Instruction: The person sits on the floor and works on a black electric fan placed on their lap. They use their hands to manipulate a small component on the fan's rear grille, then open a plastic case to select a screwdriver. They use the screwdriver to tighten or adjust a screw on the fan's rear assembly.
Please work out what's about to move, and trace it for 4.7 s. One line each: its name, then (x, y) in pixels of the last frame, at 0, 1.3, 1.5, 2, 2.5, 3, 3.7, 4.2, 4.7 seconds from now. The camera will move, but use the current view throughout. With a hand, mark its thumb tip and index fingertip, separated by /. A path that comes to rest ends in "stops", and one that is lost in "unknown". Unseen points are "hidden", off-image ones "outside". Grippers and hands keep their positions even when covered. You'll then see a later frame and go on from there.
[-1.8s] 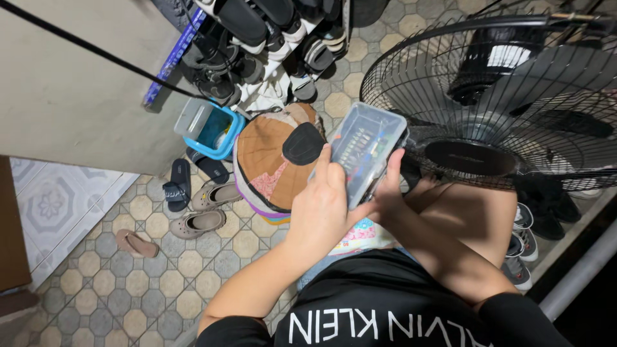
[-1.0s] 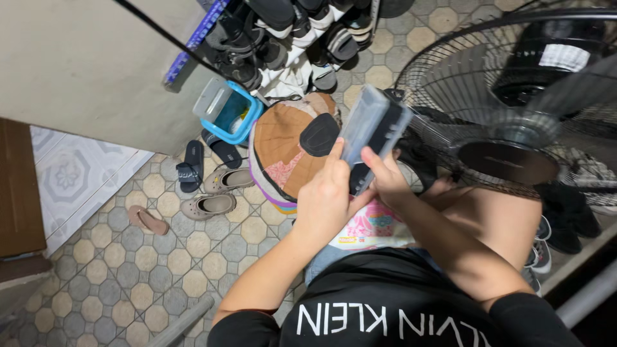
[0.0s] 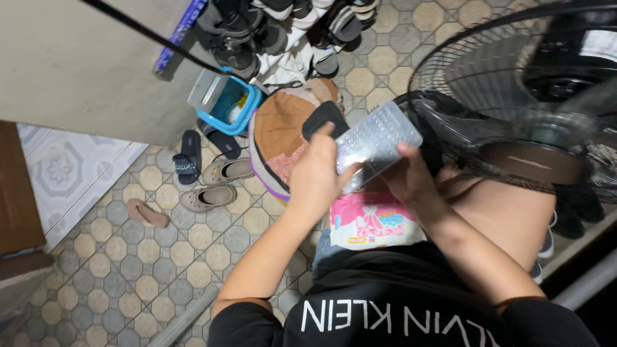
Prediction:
clear-lidded screwdriver bit case: (376, 147) (372, 155) (371, 151) (369, 146) (371, 143) (373, 154) (373, 162) (367, 163) (366, 162)
purple and black screwdriver: hidden (326, 198) (326, 193) (321, 182) (323, 172) hidden hidden hidden hidden
left hand: (360, 169)/(333, 150) (381, 175)/(375, 177) (382, 172)/(374, 175) (376, 168)/(369, 170) (377, 156)/(372, 156) (338, 110)/(325, 105) (363, 167)/(363, 165) (361, 169)/(363, 167) (359, 174)/(363, 171)
right hand: (400, 148)/(387, 134) (408, 137)/(392, 134) (417, 130)/(389, 133) (425, 129)/(394, 129) (424, 128)/(396, 127) (409, 138)/(397, 125) (406, 155)/(399, 140) (394, 164)/(395, 141) (394, 166)/(397, 139)

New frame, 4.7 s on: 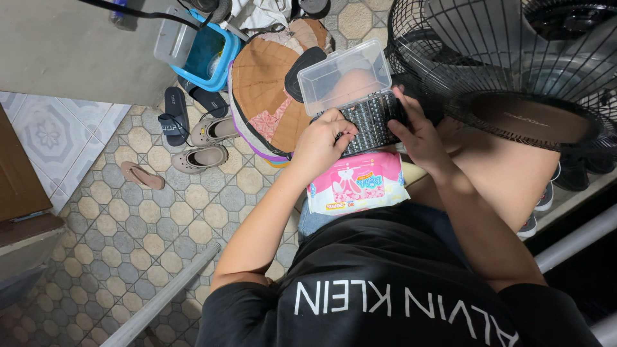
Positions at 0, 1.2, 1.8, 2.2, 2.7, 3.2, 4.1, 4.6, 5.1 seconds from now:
purple and black screwdriver: hidden (325, 132) (330, 134) (338, 131) (328, 143) (322, 145) (318, 133) (323, 132) (329, 133)
left hand: (350, 137)/(354, 132) (327, 126)/(331, 121) (343, 135)/(345, 129) (351, 132)/(353, 126) (337, 148)/(340, 140) (331, 146)/(331, 140) (331, 131)/(329, 127) (337, 132)/(335, 128) (341, 133)/(340, 129)

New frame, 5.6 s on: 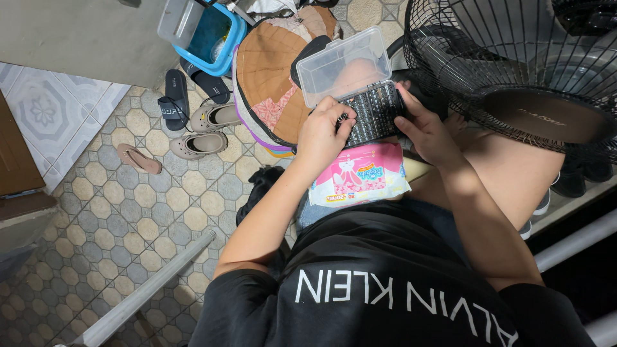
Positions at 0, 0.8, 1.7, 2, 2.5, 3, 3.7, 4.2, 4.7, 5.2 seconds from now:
clear-lidded screwdriver bit case: (361, 112) (360, 112) (359, 113) (355, 111) (354, 106) (369, 106) (364, 111) (332, 93) (294, 97) (304, 112)
purple and black screwdriver: (340, 120) (348, 122) (308, 115) (277, 115) (263, 153) (305, 179) (312, 182) (277, 150) (281, 114) (292, 118)
left hand: (352, 121)/(351, 117) (357, 124)/(360, 119) (327, 107)/(311, 87) (307, 107)/(288, 79) (297, 132)/(290, 120) (341, 162)/(340, 149) (341, 166)/(343, 152) (320, 136)/(310, 127) (292, 111)/(284, 105) (303, 124)/(295, 121)
right hand: (397, 122)/(395, 88) (398, 120)/(395, 87) (399, 116)/(385, 86) (402, 128)/(395, 66) (413, 138)/(415, 48) (424, 146)/(444, 53) (419, 154)/(439, 61) (367, 133)/(391, 65) (307, 98)/(312, 69) (311, 108)/(315, 103)

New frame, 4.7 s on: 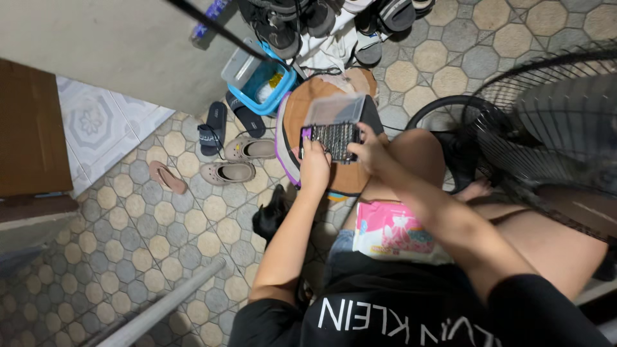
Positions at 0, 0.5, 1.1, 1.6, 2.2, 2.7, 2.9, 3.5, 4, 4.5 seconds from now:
clear-lidded screwdriver bit case: (333, 141) (338, 154) stops
purple and black screwdriver: (318, 154) (325, 157) (379, 151) (542, 197) outside outside (596, 247) outside outside outside
small metal screwdriver bit: hidden hidden (403, 142) outside outside outside outside outside outside outside
left hand: (328, 153)/(322, 147) (335, 165)/(328, 161) (399, 144)/(400, 138) (554, 216)/(603, 199) outside outside outside outside outside outside
right hand: (345, 143)/(352, 118) (345, 151)/(349, 147) (412, 152)/(404, 142) outside outside outside outside outside (613, 221)/outside outside

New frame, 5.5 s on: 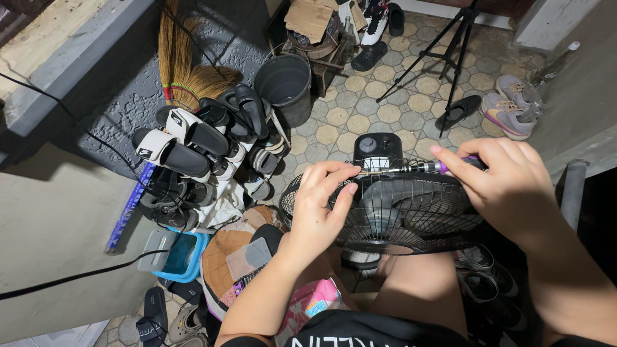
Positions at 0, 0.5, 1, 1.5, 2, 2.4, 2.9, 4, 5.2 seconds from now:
purple and black screwdriver: (445, 167) (446, 167) (445, 168) (440, 167) (423, 178) (430, 173) (437, 169) (424, 170) (425, 163)
small metal screwdriver bit: (395, 171) (396, 170) (394, 171) (391, 170) (378, 175) (376, 174) (380, 172) (379, 172) hidden
left hand: (353, 187)/(355, 170) (353, 186)/(356, 167) (355, 187)/(357, 169) (355, 182)/(358, 167) (358, 184)/(360, 173) (362, 182)/(362, 170) (359, 183)/(362, 167) (357, 181)/(364, 169) (401, 168)/(405, 154)
right hand: (457, 169)/(435, 152) (456, 171)/(434, 151) (447, 178)/(446, 161) (435, 186)/(445, 161) (428, 180)/(448, 192) (423, 188)/(428, 175) (431, 181)/(431, 166) (422, 175)/(426, 175) (446, 177)/(443, 160)

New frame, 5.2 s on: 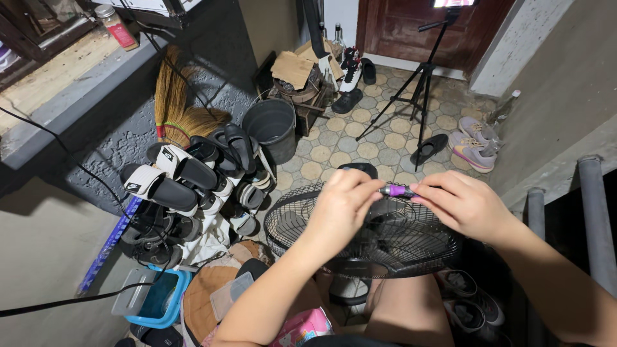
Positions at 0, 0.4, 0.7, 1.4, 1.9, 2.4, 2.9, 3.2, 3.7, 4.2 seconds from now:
purple and black screwdriver: (398, 191) (402, 192) (414, 194) (411, 195) (404, 192) (413, 197) (415, 199) stops
small metal screwdriver bit: hidden (350, 192) (361, 197) (358, 196) (359, 191) (364, 197) (366, 199) stops
left hand: (377, 195)/(380, 183) (330, 203)/(334, 189) (339, 207)/(340, 192) (337, 205)/(338, 188) (352, 204)/(351, 172) (352, 209)/(341, 167) (349, 210)/(338, 172) (348, 208)/(343, 176) (344, 208)/(349, 190) (348, 213)/(350, 188)
right hand: (418, 203)/(413, 188) (423, 202)/(420, 189) (437, 199)/(426, 191) (430, 209)/(429, 192) (419, 201)/(418, 188) (427, 209)/(426, 192) (420, 202)/(427, 191) (426, 204)/(425, 194) (419, 205)/(428, 194) (420, 205)/(418, 192)

